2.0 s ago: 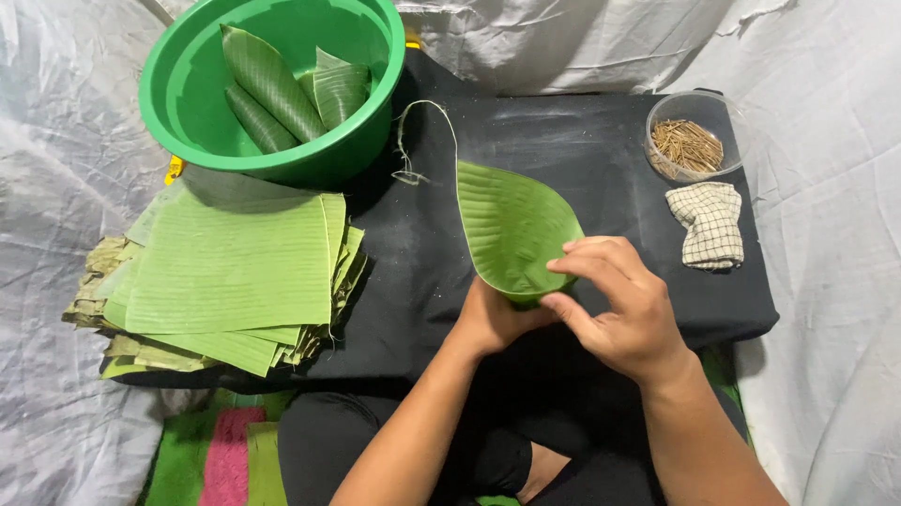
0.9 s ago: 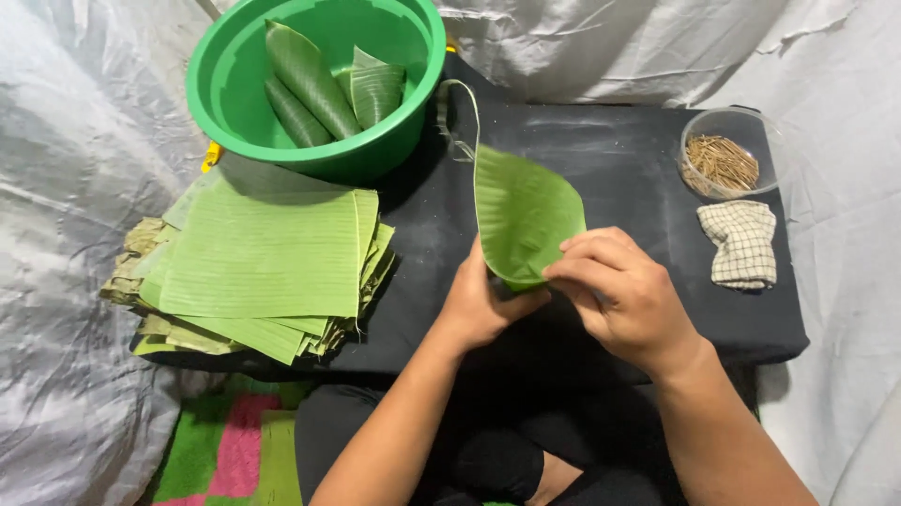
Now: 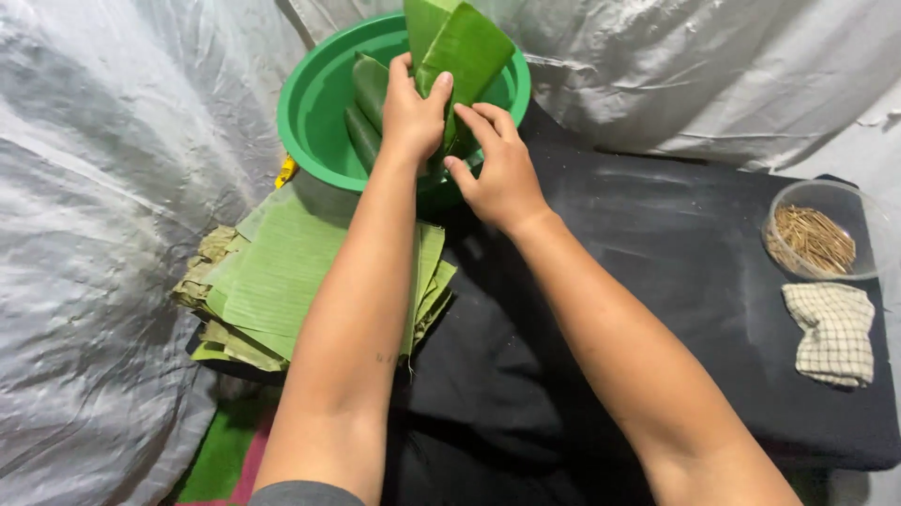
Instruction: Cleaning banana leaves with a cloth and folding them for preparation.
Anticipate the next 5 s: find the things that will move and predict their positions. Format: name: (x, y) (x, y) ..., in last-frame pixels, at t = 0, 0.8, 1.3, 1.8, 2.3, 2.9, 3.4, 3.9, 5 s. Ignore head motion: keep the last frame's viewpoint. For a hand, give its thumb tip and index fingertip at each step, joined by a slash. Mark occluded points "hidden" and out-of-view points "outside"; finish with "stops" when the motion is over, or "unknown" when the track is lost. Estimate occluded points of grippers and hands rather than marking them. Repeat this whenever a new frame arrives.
folded banana leaf cone: (459, 59) (466, 115) (446, 115) stops
flat banana leaf sheet: (289, 267) (289, 267) (289, 267) (355, 264) (371, 276) (616, 313) (654, 316) (657, 318) (645, 318)
white checkered cloth: (832, 333) (832, 333) (832, 333) (832, 333) (832, 333) (832, 333) (832, 333) (862, 304) (744, 319)
left hand: (443, 81)/(421, 58) (449, 128)/(434, 117) (334, 244)/(308, 225) (324, 271)/(266, 245) (296, 271)/(269, 243) (530, 310)/(539, 290) (580, 296)/(580, 284) (579, 293)/(575, 285) (579, 297)/(577, 291)
right hand: (453, 164)/(461, 108) (450, 159)/(461, 143) (409, 272)/(424, 247) (408, 287)/(427, 236) (448, 272)/(438, 249) (711, 317)/(708, 293) (752, 331)/(758, 315) (841, 318)/(853, 295) (720, 330)/(734, 301)

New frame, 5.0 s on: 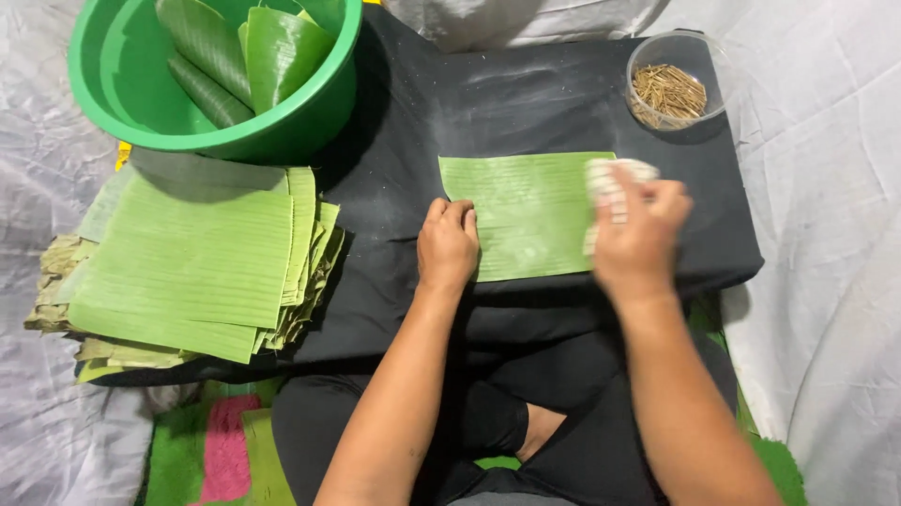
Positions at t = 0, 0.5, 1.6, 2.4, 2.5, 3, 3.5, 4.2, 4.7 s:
white checkered cloth: (615, 190) (582, 197) (613, 176) (564, 158) (596, 154) (501, 192) (619, 178) (580, 216) (537, 203)
right hand: (598, 206)/(604, 175) (563, 219)/(569, 192) (589, 205)/(592, 176) (545, 184)/(550, 155) (575, 179)/(581, 149) (484, 220)/(480, 192) (603, 203)/(606, 173) (565, 247)/(560, 218) (535, 237)/(526, 208)

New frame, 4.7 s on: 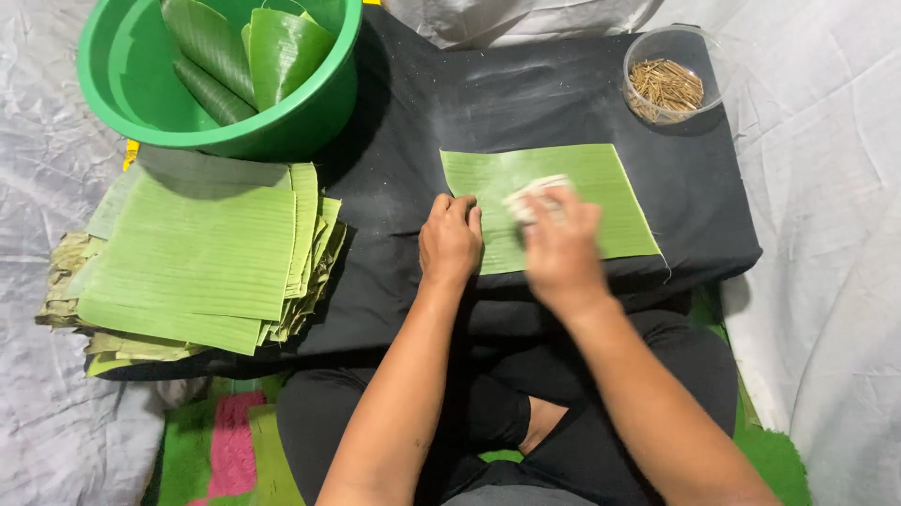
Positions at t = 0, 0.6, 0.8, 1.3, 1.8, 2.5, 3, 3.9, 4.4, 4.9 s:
white checkered cloth: (538, 198) (618, 213) (576, 182) (580, 187) (491, 171) (602, 152) (570, 207) (576, 204) (568, 210) (451, 203)
left hand: (477, 212)/(473, 204) (476, 212)/(473, 209) (475, 213)/(472, 212) (472, 216)/(471, 214) (474, 218)/(470, 210) (469, 220)/(469, 206) (470, 216)/(469, 204) (582, 228)/(565, 188) (576, 220)/(556, 187) (450, 206)/(443, 175)
right hand: (535, 231)/(527, 202) (606, 222)/(617, 198) (566, 190)/(570, 166) (568, 204)/(570, 180) (509, 182)/(487, 163) (603, 163)/(585, 143) (556, 234)/(549, 209) (602, 199)/(591, 184) (611, 213)/(606, 186) (610, 212)/(606, 183)

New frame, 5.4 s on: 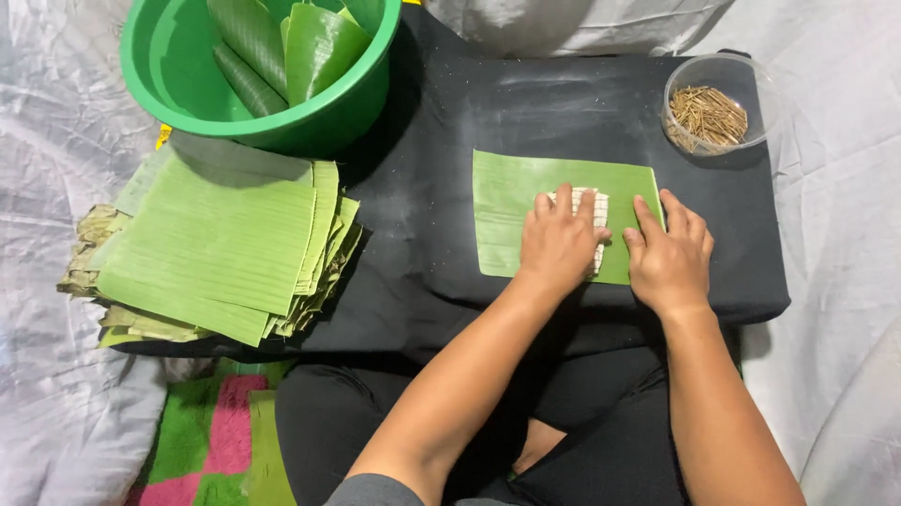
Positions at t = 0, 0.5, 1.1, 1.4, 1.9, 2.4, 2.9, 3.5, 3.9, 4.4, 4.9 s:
white checkered cloth: (584, 211) (464, 190) (571, 192) (479, 184) (604, 194) (478, 153) (592, 200) (535, 194) (566, 216) (519, 213) (521, 223)
left hand: (601, 226)/(584, 195) (470, 191)/(463, 173) (568, 198)/(577, 179) (475, 183)/(483, 172) (619, 209)/(621, 183) (474, 156)/(480, 141) (598, 205)/(607, 187) (523, 195)/(533, 174) (568, 222)/(576, 203) (511, 214)/(523, 190) (525, 229)/(534, 208)

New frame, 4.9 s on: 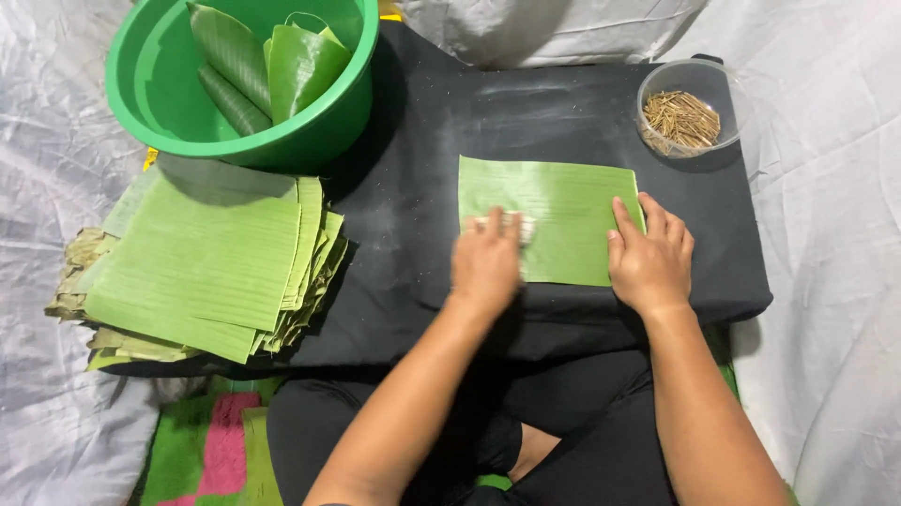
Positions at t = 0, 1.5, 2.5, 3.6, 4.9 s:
white checkered cloth: (507, 231) (566, 221) (578, 210) (441, 239) (442, 214)
left hand: (510, 236)/(518, 215) (559, 231)/(574, 206) (580, 215)/(596, 195) (483, 186)/(480, 156) (457, 246)/(447, 222)
right hand: (613, 234)/(617, 205) (612, 234)/(616, 205) (612, 238)/(617, 207) (606, 206)/(612, 164) (642, 271)/(627, 267)

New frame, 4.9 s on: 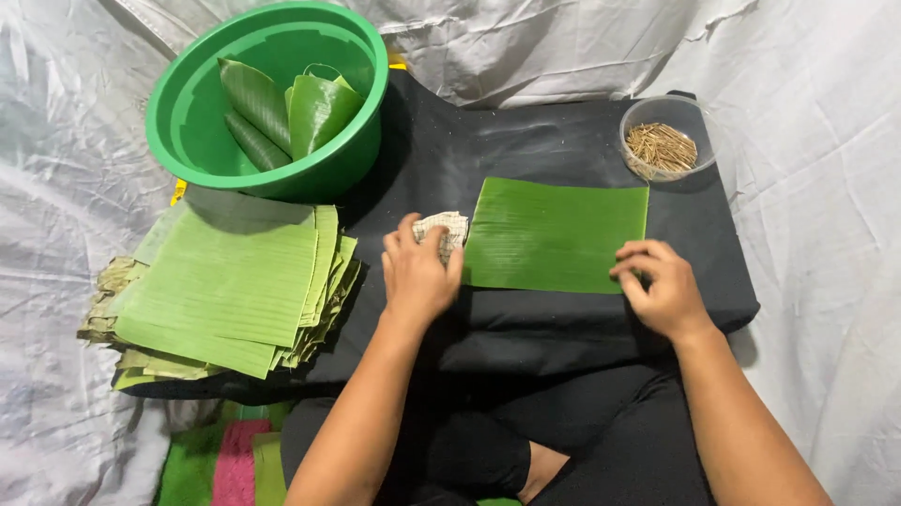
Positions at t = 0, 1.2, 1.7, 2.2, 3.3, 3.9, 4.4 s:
white checkered cloth: (442, 233) (552, 236) (457, 226) (547, 229) (476, 209) (562, 213) (468, 190)
left hand: (457, 260)/(447, 239) (562, 243)/(562, 220) (462, 230)/(466, 203) (550, 233)/(561, 220) (482, 206)/(488, 194) (563, 209)/(573, 197) (475, 185)/(479, 175)
right hand: (628, 278)/(614, 275) (589, 258)/(589, 229) (587, 257)/(588, 229) (588, 257)/(590, 231) (581, 261)/(588, 229) stops

